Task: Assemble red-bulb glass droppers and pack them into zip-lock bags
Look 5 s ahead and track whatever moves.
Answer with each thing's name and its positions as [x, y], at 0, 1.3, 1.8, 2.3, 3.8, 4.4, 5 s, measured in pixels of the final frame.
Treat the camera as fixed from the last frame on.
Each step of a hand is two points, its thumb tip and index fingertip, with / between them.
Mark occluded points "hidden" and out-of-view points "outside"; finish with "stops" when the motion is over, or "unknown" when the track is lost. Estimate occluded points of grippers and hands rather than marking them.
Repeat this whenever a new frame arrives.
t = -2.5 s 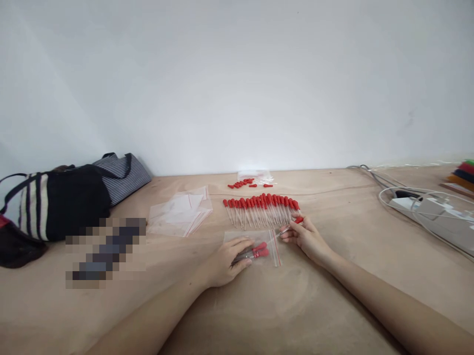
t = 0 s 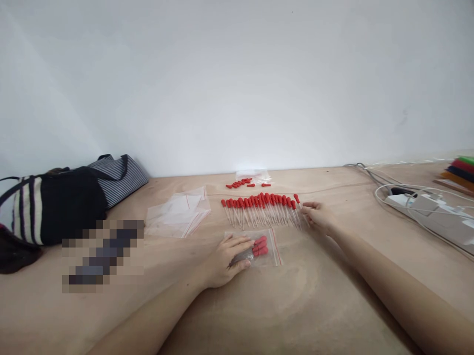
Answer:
clear zip-lock bag: [255, 248] [252, 249] [252, 248] [249, 247] [258, 259] [256, 255] [253, 251]
red-bulb glass dropper: hidden [268, 253] [255, 256] [252, 256] hidden hidden hidden
red-bulb glass dropper: hidden hidden hidden hidden [308, 211] [290, 227] [268, 235]

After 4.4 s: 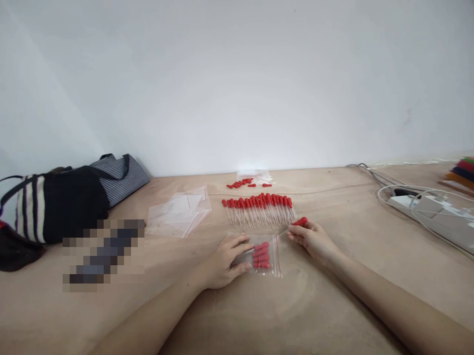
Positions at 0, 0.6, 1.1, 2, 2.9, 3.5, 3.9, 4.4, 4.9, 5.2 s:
red-bulb glass dropper: [291, 228] [269, 235] [257, 239] [254, 239] hidden hidden hidden hidden hidden hidden
left hand: [250, 266]/[256, 247] [249, 264]/[252, 236] unknown
right hand: [289, 226]/[294, 224] [276, 231]/[278, 227] [262, 238]/[264, 236] [266, 245]/[262, 239] [268, 252]/[274, 247] [289, 266]/[289, 254] [276, 254]/[269, 246] [264, 252]/[265, 252] [273, 241]/[268, 246] [269, 242]/[269, 238]

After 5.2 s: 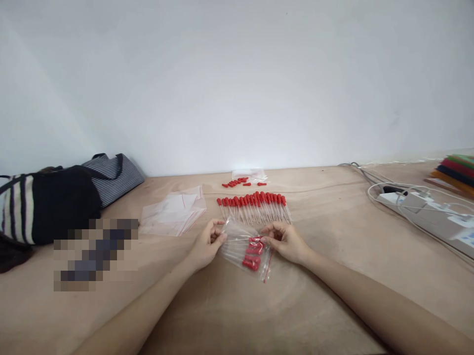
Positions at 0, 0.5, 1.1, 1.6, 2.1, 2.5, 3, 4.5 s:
clear zip-lock bag: [246, 248] [252, 225] stops
left hand: [226, 233]/[225, 225] [247, 204]/[248, 198] [243, 247]/[243, 251] [255, 258]/[253, 246] [243, 241]/[246, 241] [240, 245]/[244, 245] [236, 242]/[242, 244] [250, 241]/[251, 244]
right hand: [262, 240]/[263, 236] [268, 235]/[272, 233] [276, 247]/[265, 238] [271, 241]/[274, 245] [269, 238]/[270, 242] [269, 242]/[269, 243] [272, 242]/[275, 244] [255, 244]/[257, 246]

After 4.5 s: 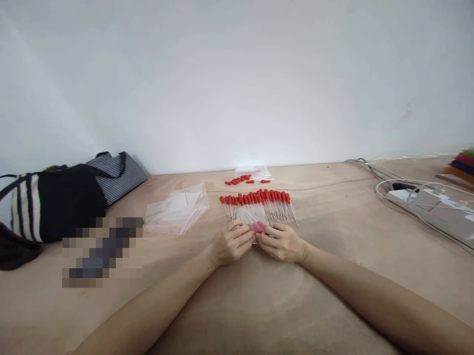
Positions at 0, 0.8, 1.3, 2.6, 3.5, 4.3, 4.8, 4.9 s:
clear zip-lock bag: [253, 221] [256, 220] [259, 224] [310, 202] stops
clear zip-lock bag: hidden hidden hidden [174, 213] [225, 248] [237, 252] stops
red-bulb glass dropper: hidden hidden hidden hidden [291, 207] [284, 221] [277, 227] [273, 229]
left hand: [254, 240]/[255, 242] [240, 238]/[243, 240] [244, 246]/[251, 244] [184, 222]/[180, 224] [233, 286]/[244, 236] [263, 276]/[258, 233] [264, 275]/[255, 230] [263, 274]/[255, 229]
right hand: [259, 243]/[261, 244] [274, 234]/[274, 235] [264, 234]/[256, 229] [292, 209]/[296, 212] [290, 205]/[292, 200] [280, 217]/[288, 196] [278, 218]/[280, 212] [277, 222]/[275, 220]

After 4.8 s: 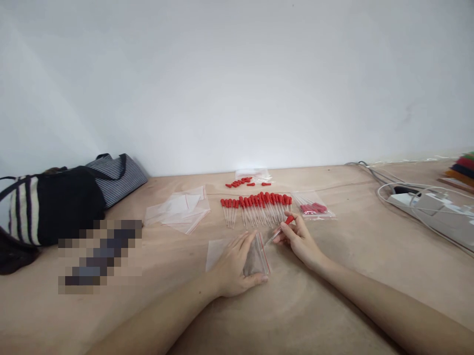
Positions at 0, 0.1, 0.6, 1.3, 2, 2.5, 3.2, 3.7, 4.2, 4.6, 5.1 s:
clear zip-lock bag: [238, 255] [238, 255] [247, 253] [251, 251] stops
red-bulb glass dropper: [279, 231] [275, 233] [267, 255] [257, 260] [250, 265] [252, 261] stops
red-bulb glass dropper: hidden hidden hidden hidden hidden hidden [290, 209] [294, 218] [293, 231] [266, 246] [252, 254]
left hand: [266, 281]/[257, 234] [266, 279]/[256, 233] [276, 274]/[272, 230] [251, 274]/[259, 252] [253, 273]/[262, 252] [246, 268]/[251, 248] [248, 271]/[255, 252] [248, 271]/[255, 253] [248, 271]/[255, 248] [248, 269]/[252, 240] [248, 269]/[253, 240]
right hand: [280, 222]/[282, 215] [279, 226]/[277, 223] [278, 253]/[275, 249] [276, 258]/[284, 249] [267, 269]/[274, 255] [293, 225]/[295, 226] [286, 207]/[288, 203] [292, 212]/[290, 204] [291, 224]/[296, 220] [275, 243]/[277, 236] [268, 250]/[264, 255]

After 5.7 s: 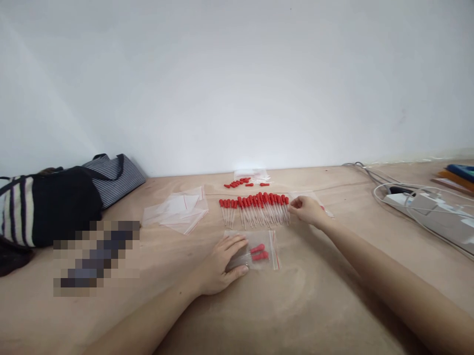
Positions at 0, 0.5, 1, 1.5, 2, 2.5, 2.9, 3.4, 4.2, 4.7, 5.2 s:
red-bulb glass dropper: hidden [286, 209] [293, 225] [297, 228] [285, 230] [262, 245] [250, 247] stops
red-bulb glass dropper: hidden hidden hidden hidden hidden hidden hidden hidden [287, 209] [298, 212] [289, 230]
right hand: [290, 211]/[291, 208] [285, 205]/[285, 203] [294, 217]/[294, 209] [301, 218]/[303, 212] [290, 226]/[295, 223] [272, 242]/[272, 243] [266, 246]/[260, 249] [264, 251]/[264, 258] [286, 199]/[285, 198] [298, 196]/[296, 197] [297, 217]/[298, 215]

